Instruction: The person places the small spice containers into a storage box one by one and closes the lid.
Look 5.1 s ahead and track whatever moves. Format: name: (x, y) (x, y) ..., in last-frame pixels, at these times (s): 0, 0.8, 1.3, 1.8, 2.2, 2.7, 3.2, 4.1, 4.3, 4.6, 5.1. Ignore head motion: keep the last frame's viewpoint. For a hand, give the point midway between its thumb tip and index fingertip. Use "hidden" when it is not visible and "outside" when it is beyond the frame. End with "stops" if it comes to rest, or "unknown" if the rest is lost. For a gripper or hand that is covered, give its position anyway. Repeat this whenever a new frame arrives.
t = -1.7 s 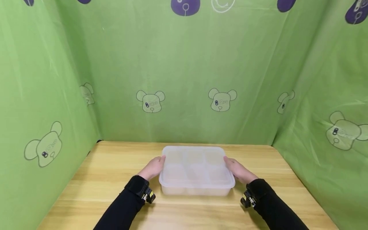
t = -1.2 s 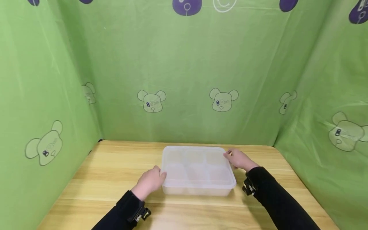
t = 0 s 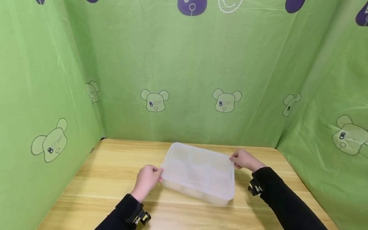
left hand: (172, 171) (172, 159) (178, 156) (181, 151) (184, 149) (185, 148) (185, 151) (182, 157) (182, 157) (185, 159) (185, 159)
right hand: (239, 160) (244, 174) (244, 183) (242, 190) (239, 197) (234, 200) (232, 194) (227, 160) stops

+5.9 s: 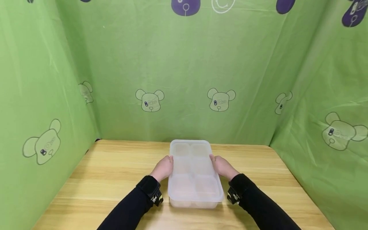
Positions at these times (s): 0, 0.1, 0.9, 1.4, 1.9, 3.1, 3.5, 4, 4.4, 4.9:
left hand: (180, 156) (181, 156) (180, 158) (179, 167) (177, 175) (178, 185) (176, 185) (170, 178) (168, 170) (168, 163)
right hand: (221, 160) (221, 160) (221, 160) (222, 157) (220, 146) (218, 143) (223, 147) (229, 151) (234, 156) (238, 164)

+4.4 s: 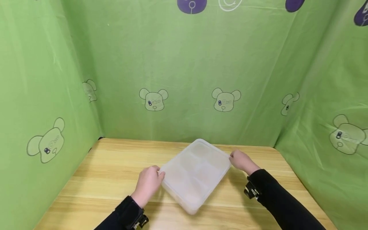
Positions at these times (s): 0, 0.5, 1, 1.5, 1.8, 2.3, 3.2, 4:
left hand: (171, 171) (171, 163) (173, 156) (173, 152) (173, 151) (173, 151) (172, 160) unknown
right hand: (238, 158) (242, 166) (244, 172) (244, 175) (244, 178) (243, 179) (239, 169) unknown

